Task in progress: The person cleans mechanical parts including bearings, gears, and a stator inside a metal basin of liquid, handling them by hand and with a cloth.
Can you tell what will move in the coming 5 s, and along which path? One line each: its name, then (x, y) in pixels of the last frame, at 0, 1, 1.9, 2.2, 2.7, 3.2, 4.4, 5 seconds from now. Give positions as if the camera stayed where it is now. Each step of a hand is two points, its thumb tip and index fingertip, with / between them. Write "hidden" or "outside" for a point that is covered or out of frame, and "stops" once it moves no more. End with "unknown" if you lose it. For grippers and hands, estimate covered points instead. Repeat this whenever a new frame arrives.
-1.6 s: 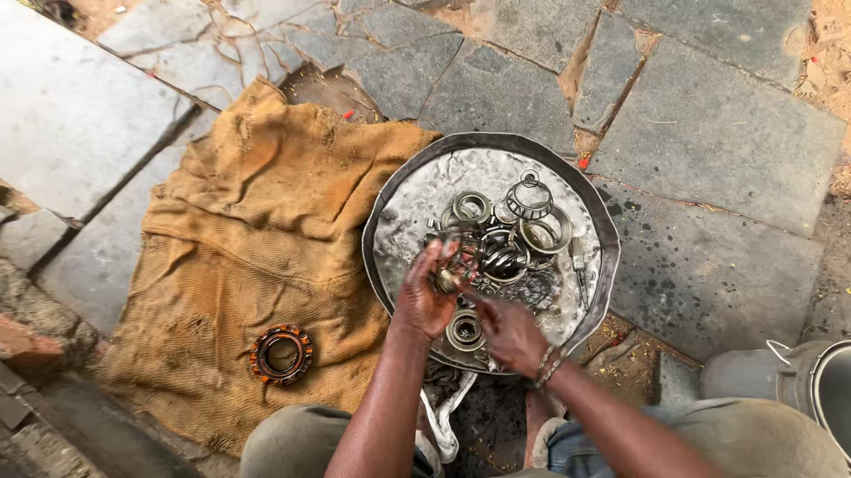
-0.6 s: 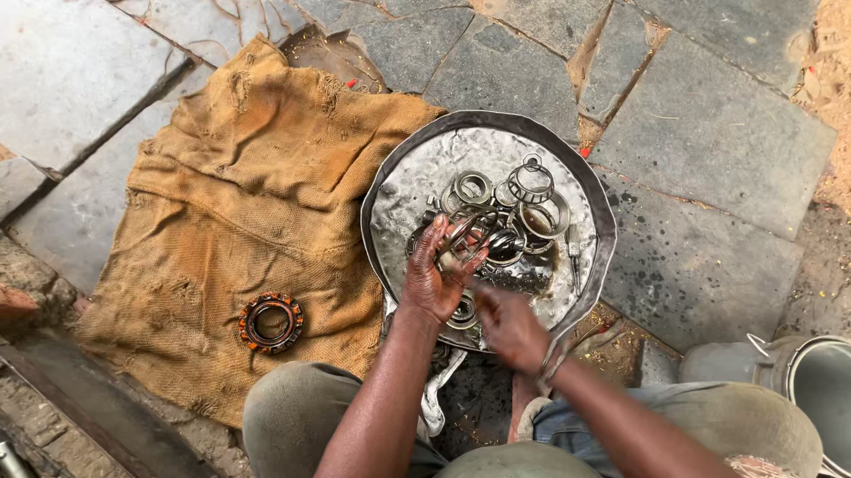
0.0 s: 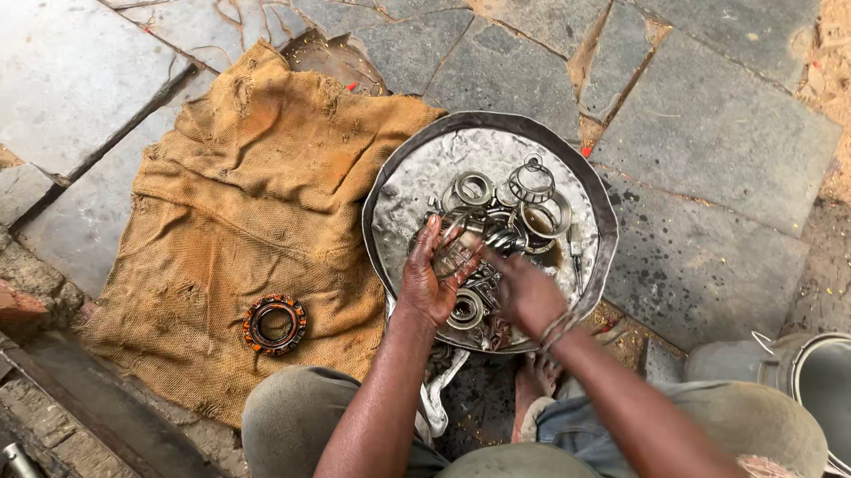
slotted metal bearing cage: (457, 250) (467, 253) (472, 256) (471, 270) (465, 265) (455, 260) (468, 260) (465, 266)
off-white toothbrush: (497, 266) (493, 285) (499, 293) (513, 282) (505, 302) (525, 318) (486, 298) (485, 296)
left hand: (433, 225)/(444, 228) (452, 231)/(463, 231) (447, 232)/(468, 243) (453, 237)/(467, 252) (449, 247)/(461, 255) (435, 243)/(442, 249) (449, 240)/(464, 252) (439, 238)/(447, 256)
right hand: (501, 282)/(482, 249) (495, 296)/(479, 265) (504, 314)/(488, 294) (521, 293)/(490, 265) (508, 306)/(495, 281) (520, 301)/(513, 285) (494, 312)/(480, 286) (498, 310)/(475, 287)

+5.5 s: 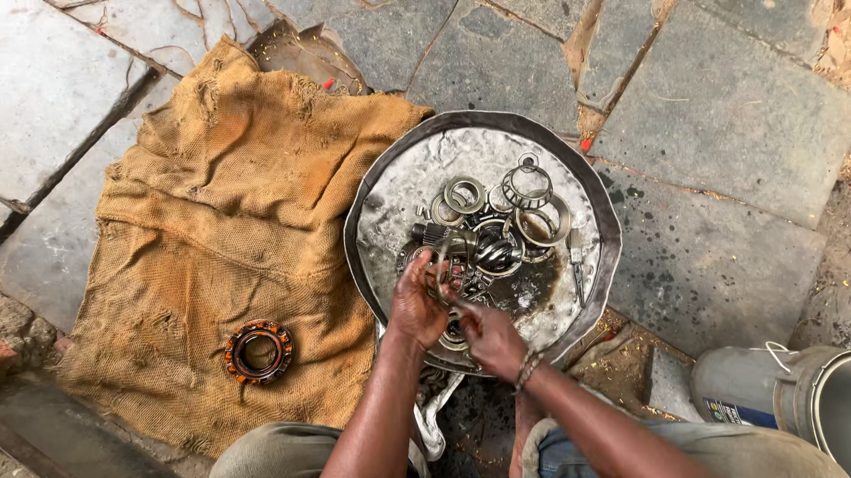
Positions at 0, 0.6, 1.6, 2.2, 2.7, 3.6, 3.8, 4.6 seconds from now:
slotted metal bearing cage: (447, 272) (438, 278) (434, 274) (434, 277) (435, 278) (438, 289) (442, 285) (433, 287)
off-white toothbrush: (465, 312) (450, 334) (544, 299) (445, 327) (469, 317) (463, 328) (485, 296) (462, 336)
left hand: (425, 253)/(441, 258) (410, 254)/(433, 262) (411, 257)/(429, 268) (408, 256)/(421, 261) (410, 255)/(422, 262) (430, 254)/(435, 260) (427, 255)/(432, 259) (421, 255)/(425, 264)
right hand: (475, 328)/(455, 295) (462, 345)/(451, 327) (537, 309)/(543, 288) (454, 331)/(438, 316) (478, 328)/(458, 314) (468, 339)/(450, 313) (504, 306)/(473, 276) (473, 338)/(452, 325)

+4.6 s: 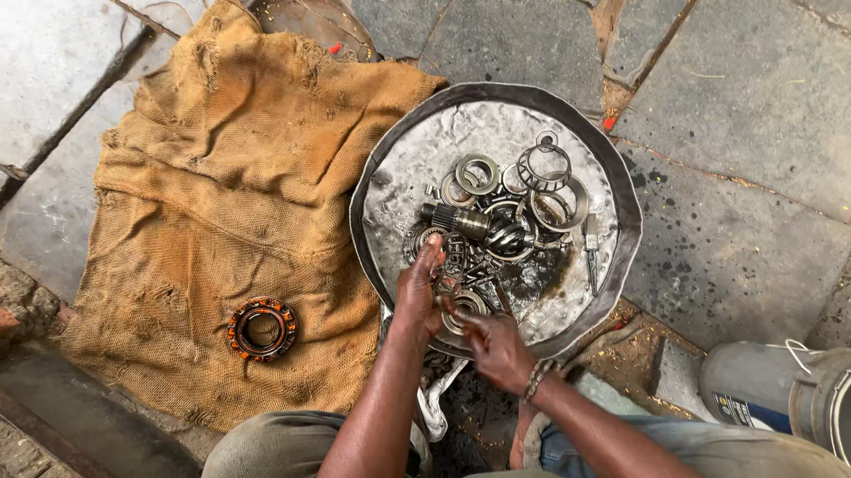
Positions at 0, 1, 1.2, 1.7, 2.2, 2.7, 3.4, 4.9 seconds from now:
slotted metal bearing cage: (443, 276) (441, 274) (448, 276) (446, 274) (442, 271) (447, 276) (458, 283) (447, 275)
off-white toothbrush: (469, 327) (486, 282) (484, 284) (486, 292) (481, 299) (485, 301) (499, 279) (532, 318)
left hand: (432, 243)/(434, 251) (436, 243)/(442, 254) (434, 246)/(443, 257) (428, 244)/(441, 245) (421, 238)/(442, 248) (429, 246)/(442, 258) (438, 246)/(456, 256) (411, 249)/(455, 253)
right hand: (481, 330)/(460, 315) (493, 284)/(484, 278) (479, 282)/(468, 278) (481, 285)/(475, 294) (482, 303)/(460, 287) (502, 314)/(472, 289) (503, 308)/(480, 273) (524, 295)/(526, 264)

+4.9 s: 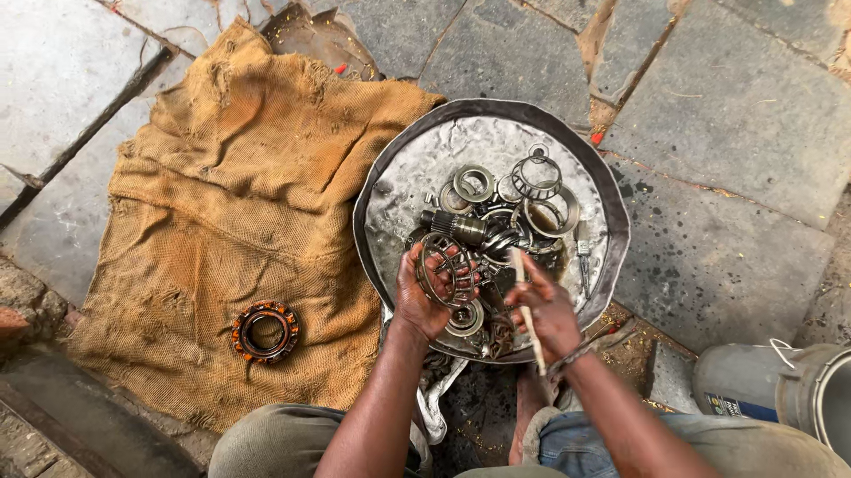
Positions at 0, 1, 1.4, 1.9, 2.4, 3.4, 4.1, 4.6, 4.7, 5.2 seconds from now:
slotted metal bearing cage: (447, 270) (453, 247) (475, 269) (478, 267) (470, 257) (471, 254) (462, 253) (467, 255) (465, 259) (473, 250)
off-white toothbrush: (528, 311) (523, 284) (503, 278) (513, 271) (496, 276) (495, 276) (489, 303) (499, 270) (504, 263) (510, 262)
left hand: (412, 244)/(453, 249) (447, 244)/(444, 251) (453, 247)/(484, 261) (453, 240)/(479, 254) (489, 275)/(483, 235) (485, 278)/(480, 237) (431, 232)/(462, 228) (436, 233)/(484, 242) (473, 253)/(487, 238) (491, 272)/(483, 230)
right hand: (520, 288)/(521, 260) (517, 263)/(521, 235) (508, 285)/(496, 270) (518, 281)/(508, 261) (511, 289)/(484, 259) (520, 300)/(493, 258) (500, 321)/(475, 289) (509, 279)/(481, 254) (507, 273)/(488, 252) (521, 278)/(501, 253)

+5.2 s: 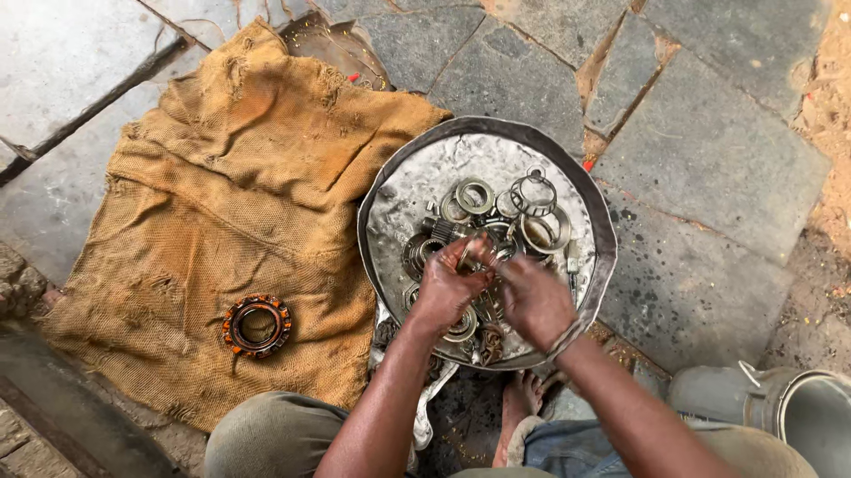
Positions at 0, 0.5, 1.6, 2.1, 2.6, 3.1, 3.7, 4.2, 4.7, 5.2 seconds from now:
slotted metal bearing cage: (473, 259) (469, 256) (465, 266) (464, 255) (468, 253) (469, 256) (475, 244) (495, 254) (451, 251) (448, 255)
off-white toothbrush: (504, 274) (492, 278) (504, 259) (492, 264) (512, 258) (501, 261) (525, 254) (536, 247) (501, 276) (491, 269)
left hand: (489, 279)/(482, 241) (484, 274)/(483, 237) (466, 241)/(432, 228) (457, 242)/(441, 231) (467, 248)/(456, 248) (476, 255)/(465, 257) (474, 254)/(460, 252) (476, 260)/(463, 250) (433, 235)/(436, 235) (430, 238)/(438, 240)
right hand: (514, 288)/(495, 265) (506, 290)/(500, 279) (505, 263)/(503, 237) (507, 279)/(478, 234) (519, 265)/(509, 234) (508, 270)/(500, 242) (523, 266)/(524, 222) (534, 261)/(537, 230) (500, 285)/(492, 260) (501, 280)/(492, 269)

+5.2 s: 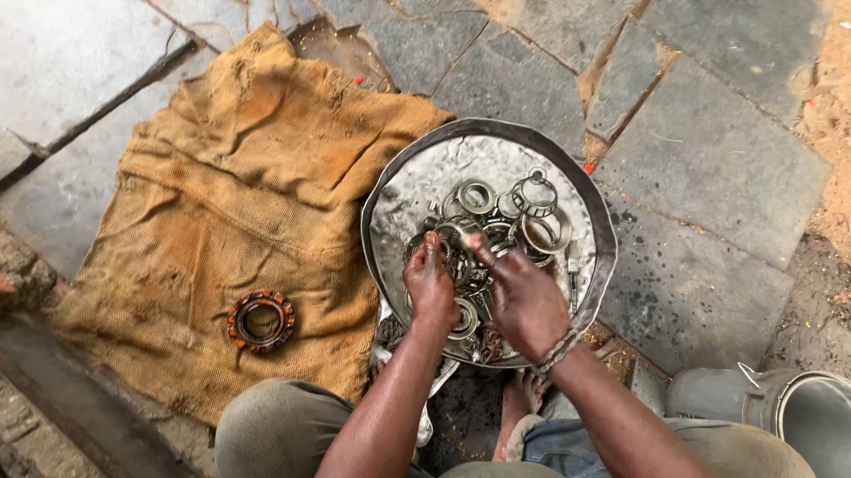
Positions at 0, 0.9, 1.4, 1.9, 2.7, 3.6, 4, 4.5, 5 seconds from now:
slotted metal bearing cage: (452, 252) (453, 249) (447, 252) (452, 246) (460, 247) (472, 272) (479, 272) (471, 272) (442, 269)
off-white toothbrush: (495, 266) (505, 257) (497, 295) (505, 280) (493, 295) (495, 273) (508, 270) (519, 297) (528, 325)
left hand: (434, 235)/(443, 238) (429, 241)/(445, 249) (431, 247)/(449, 254) (421, 253)/(439, 260) (433, 244)/(447, 250) (446, 244)/(460, 261) (441, 245)/(453, 265) (444, 249)/(448, 246) (423, 253)/(443, 263)
right hand: (504, 276)/(495, 266) (510, 269)/(489, 233) (512, 303)/(473, 266) (507, 306)/(491, 272) (499, 302)/(478, 270) (500, 291)/(492, 281) (513, 275)/(507, 245) (514, 269)/(502, 259) (526, 300)/(531, 286)

